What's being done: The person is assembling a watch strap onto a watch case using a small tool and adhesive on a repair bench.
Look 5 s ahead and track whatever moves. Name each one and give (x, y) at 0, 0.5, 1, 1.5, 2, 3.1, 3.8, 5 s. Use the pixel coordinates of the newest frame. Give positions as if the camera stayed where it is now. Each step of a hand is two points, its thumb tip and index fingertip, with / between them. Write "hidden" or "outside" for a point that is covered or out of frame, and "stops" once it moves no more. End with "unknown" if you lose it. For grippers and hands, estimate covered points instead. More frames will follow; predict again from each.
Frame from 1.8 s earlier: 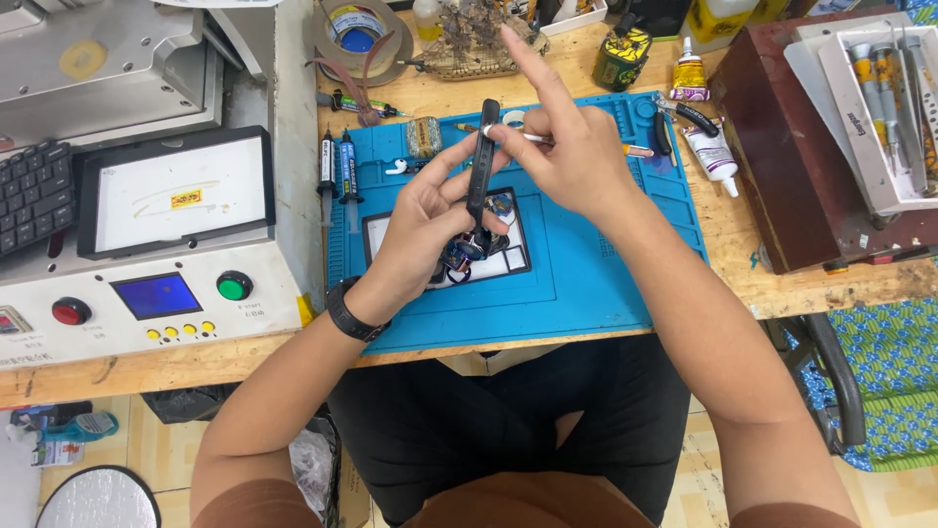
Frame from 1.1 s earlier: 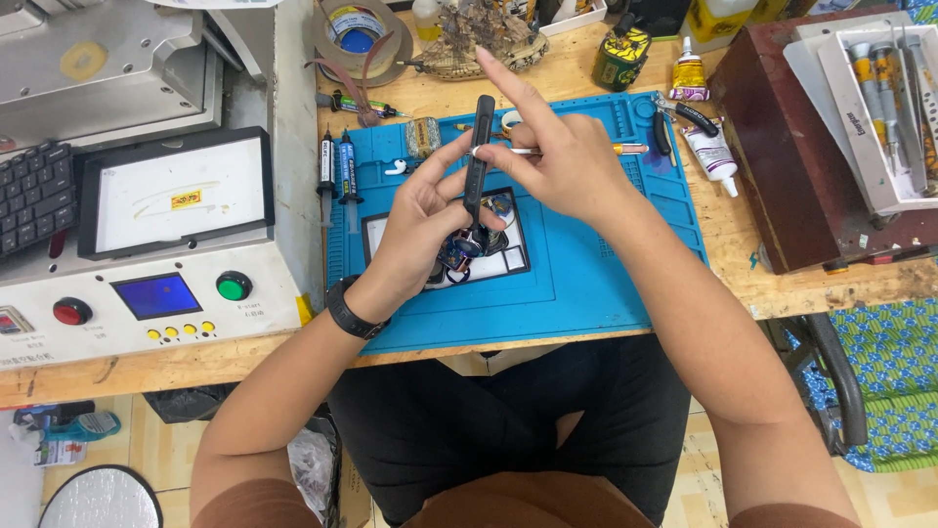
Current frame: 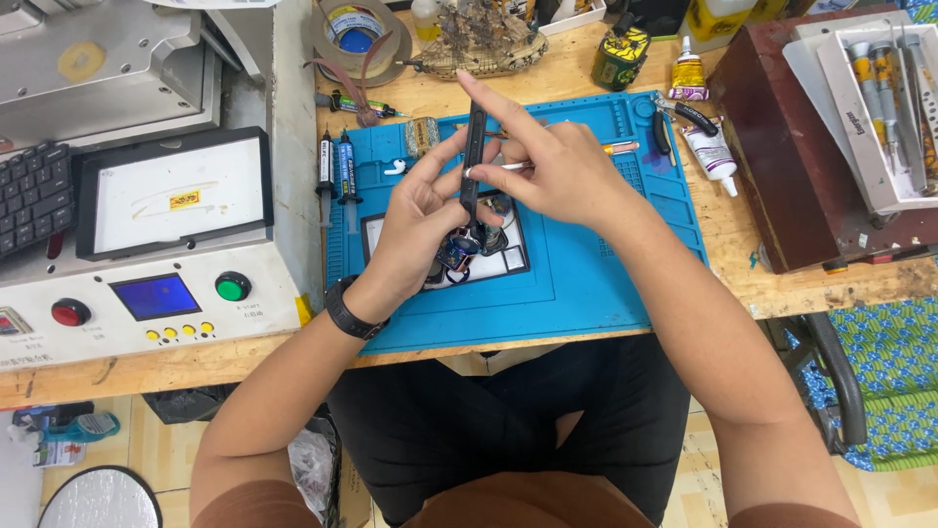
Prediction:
watch with black strap: (471, 188) (470, 187) (471, 186) (474, 188) (474, 187) (474, 177) (467, 163) (466, 179)
small white wipe: (498, 167) (492, 138) (494, 164) (497, 117) (502, 111) (586, 36) (489, 150) (482, 159)
left hand: (472, 207)/(467, 125) (476, 208)/(477, 126) (471, 205)/(467, 125) (481, 206)/(477, 128) (479, 210)/(477, 128) (481, 196)/(464, 116) (478, 179)/(460, 111) (475, 193)/(478, 131)
right hand: (475, 168)/(469, 77) (494, 132)/(509, 36) (474, 164)/(477, 74) (500, 111)/(531, 25) (508, 104)/(539, 18) (595, 42)/(585, 14) (507, 136)/(486, 101) (481, 152)/(491, 68)

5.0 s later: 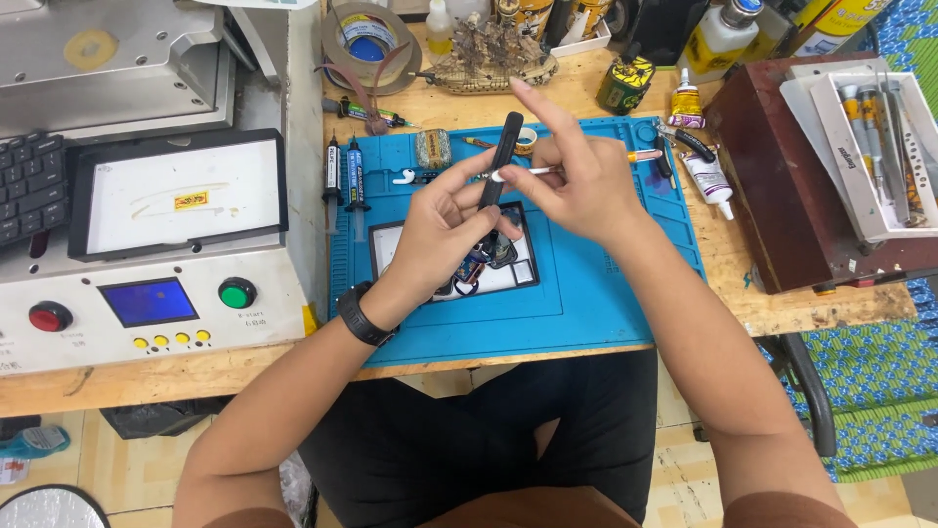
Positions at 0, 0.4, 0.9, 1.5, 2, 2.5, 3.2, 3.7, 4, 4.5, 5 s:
watch with black strap: (491, 194) (494, 193) (488, 184) (467, 176) (472, 186) (472, 190) (475, 195) (475, 197) (474, 198) (480, 183) (497, 169)
small white wipe: (506, 175) (559, 118) (567, 134) (529, 193) (532, 186) (538, 179) (543, 190) (541, 194) (544, 192) (554, 160) (550, 162)
left hand: (499, 207)/(505, 147) (507, 209)/(507, 146) (499, 198)/(494, 136) (472, 177)/(455, 112) (471, 164)/(454, 119) (462, 166)/(464, 164) (486, 170)/(478, 138) (480, 173)/(473, 150) (484, 169)/(474, 148) (453, 197)/(468, 119) (494, 186)/(467, 119)
right hand: (504, 167)/(523, 87) (579, 101)/(572, 53) (525, 128)/(522, 146) (489, 211)/(468, 184) (500, 183)/(479, 169) (504, 175)/(485, 151) (503, 185)/(486, 181) (503, 195)/(486, 188) (504, 189)/(485, 189) (525, 155)/(512, 155) (519, 169)/(506, 168)

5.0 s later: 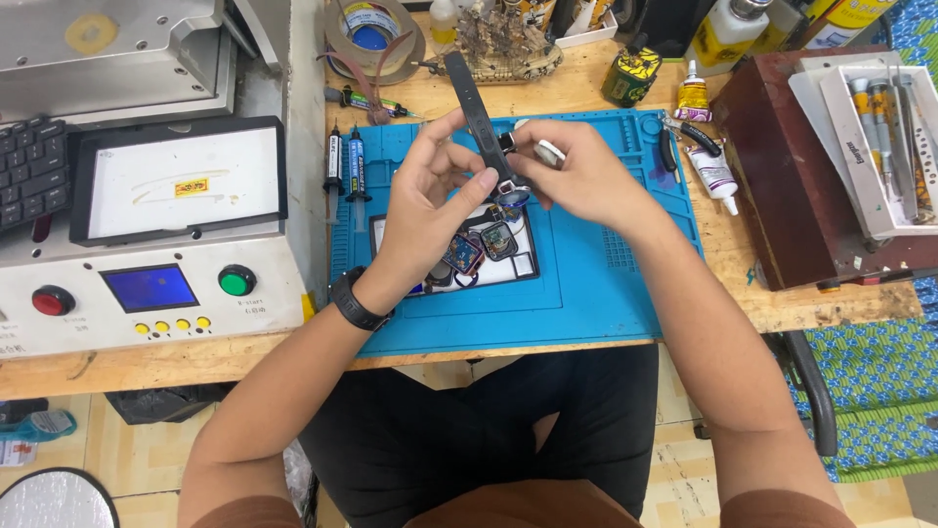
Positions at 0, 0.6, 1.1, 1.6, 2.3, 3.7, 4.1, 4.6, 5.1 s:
watch with black strap: (495, 158) (489, 167) (489, 170) (492, 172) (495, 174) (489, 176) (485, 170) (485, 169) (495, 177)
small white wipe: (550, 153) (547, 139) (517, 151) (501, 168) (527, 119) (521, 119) (489, 174) (493, 175) (515, 133)
left hand: (491, 176)/(465, 108) (484, 178)/(475, 116) (485, 186)/(478, 125) (488, 189)/(487, 132) (500, 195)/(501, 134) (492, 199)/(500, 128) (488, 194)/(493, 122) (492, 189)/(490, 129) (502, 200)/(500, 130)
right hand: (518, 160)/(505, 158) (529, 135)/(522, 142) (522, 136)/(530, 176) (502, 160)/(514, 177) (536, 118)/(531, 136) (527, 115)/(530, 138) (493, 167)/(503, 177) (493, 177)/(504, 181) (522, 135)/(526, 145)

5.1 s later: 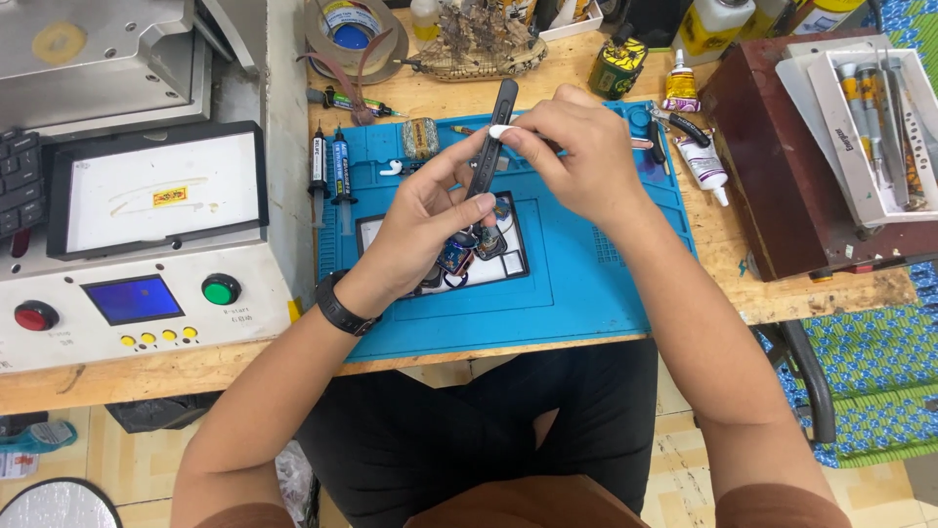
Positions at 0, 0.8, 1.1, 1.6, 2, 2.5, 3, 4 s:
watch with black strap: (482, 176) (473, 172) (475, 181) (470, 175) (471, 177) (467, 174) (476, 177) (455, 158)
small white wipe: (501, 131) (478, 181) (486, 160) (496, 147) (482, 163) (486, 163) (489, 146) (509, 122)
left hand: (490, 199)/(487, 128) (480, 190)/(470, 118) (482, 198)/(478, 127) (481, 186)/(471, 113) (478, 192)/(474, 129) (478, 188)/(466, 121) (485, 198)/(476, 132) (465, 179)/(448, 115)
right hand: (508, 132)/(513, 142) (474, 180)/(489, 183) (485, 158)/(499, 164) (497, 144)/(503, 150) (481, 161)/(495, 165) (485, 166)/(496, 165) (492, 147)/(503, 151) (511, 123)/(521, 138)

